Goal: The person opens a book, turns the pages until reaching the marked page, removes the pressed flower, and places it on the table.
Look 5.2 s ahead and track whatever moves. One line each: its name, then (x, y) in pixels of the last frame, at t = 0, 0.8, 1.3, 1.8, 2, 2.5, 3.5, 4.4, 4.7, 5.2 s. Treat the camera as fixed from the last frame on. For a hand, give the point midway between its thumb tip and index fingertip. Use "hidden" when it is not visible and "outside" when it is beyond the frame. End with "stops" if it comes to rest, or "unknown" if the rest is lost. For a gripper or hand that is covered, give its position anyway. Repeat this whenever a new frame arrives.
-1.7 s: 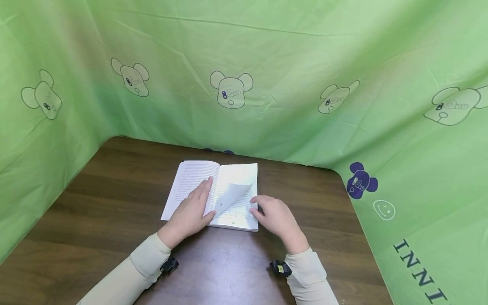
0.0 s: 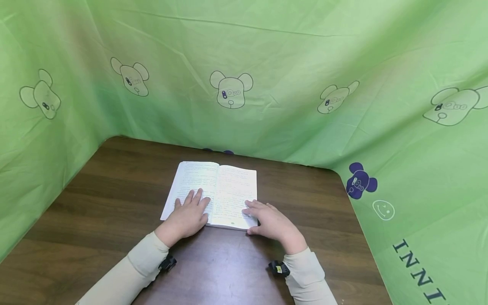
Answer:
left hand: (221, 206) (229, 216) (233, 220) (231, 216) (232, 207) (228, 194) (226, 202) (223, 208) (225, 208) (230, 215)
right hand: (259, 222) (265, 224) (263, 213) (262, 206) (266, 196) (263, 202) (257, 220) unknown

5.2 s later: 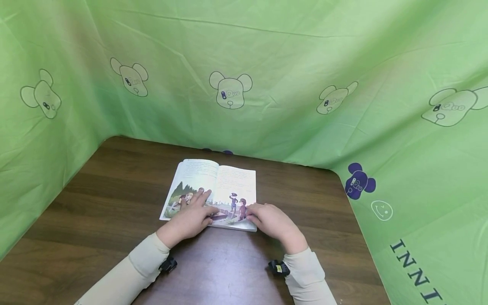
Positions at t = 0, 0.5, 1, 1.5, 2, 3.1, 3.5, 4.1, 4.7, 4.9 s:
left hand: (229, 215) (230, 216) (227, 212) (224, 194) (223, 196) (222, 212) (227, 213) (230, 217) (230, 216) (229, 212)
right hand: (261, 218) (259, 208) (264, 196) (258, 217) (257, 220) (259, 222) (261, 223) (263, 218) (261, 206) (263, 197)

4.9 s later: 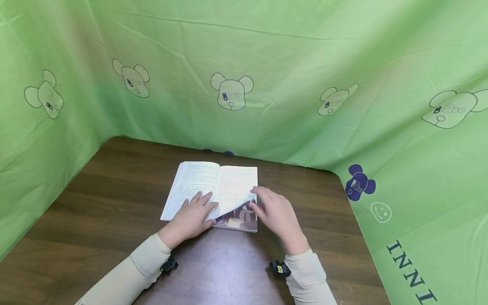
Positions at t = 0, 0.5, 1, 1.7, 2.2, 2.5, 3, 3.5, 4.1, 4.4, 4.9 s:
left hand: (230, 213) (224, 193) (228, 198) (230, 205) (227, 211) (226, 211) (227, 215) (231, 219) (232, 219) (229, 214) (225, 194)
right hand: (264, 198) (264, 203) (256, 220) (258, 220) (260, 223) (260, 225) (262, 225) (263, 216) (262, 209) (266, 198) (259, 214)

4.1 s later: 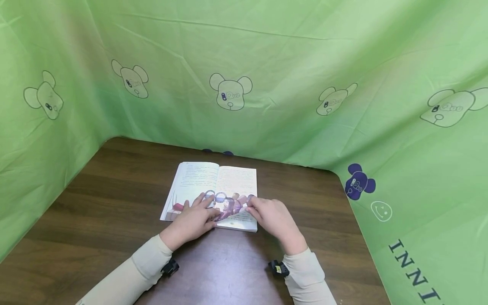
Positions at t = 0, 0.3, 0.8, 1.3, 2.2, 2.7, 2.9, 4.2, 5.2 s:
left hand: (231, 219) (229, 214) (224, 194) (225, 196) (223, 208) (225, 207) (225, 210) (229, 216) (227, 198)
right hand: (262, 209) (265, 198) (258, 214) (259, 220) (260, 223) (263, 223) (263, 220) (262, 201) (258, 221)

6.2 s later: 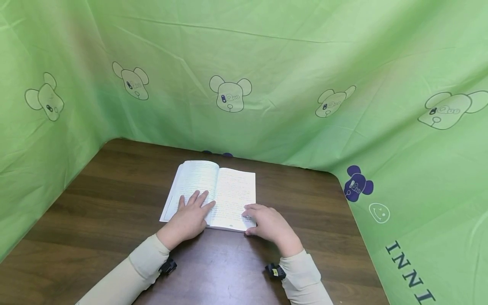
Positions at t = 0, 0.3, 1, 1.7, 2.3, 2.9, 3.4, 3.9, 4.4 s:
left hand: (221, 211) (222, 210) (227, 213) (231, 220) (228, 214) (226, 198) (227, 205) (226, 210) (224, 209)
right hand: (258, 224) (258, 224) (261, 224) (259, 212) (260, 198) (260, 206) (256, 225) stops

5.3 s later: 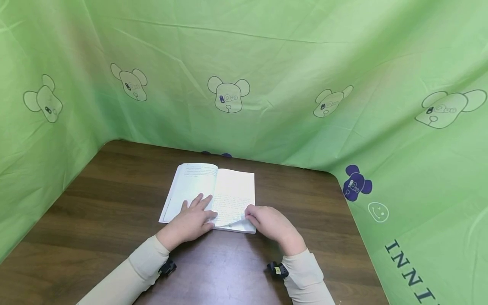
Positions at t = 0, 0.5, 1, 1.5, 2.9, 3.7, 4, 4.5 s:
left hand: (228, 220) (228, 220) (223, 208) (221, 196) (220, 208) (223, 212) (226, 218) (228, 221)
right hand: (261, 218) (259, 211) (264, 200) (257, 208) (257, 225) (260, 224) (259, 219) (258, 211)

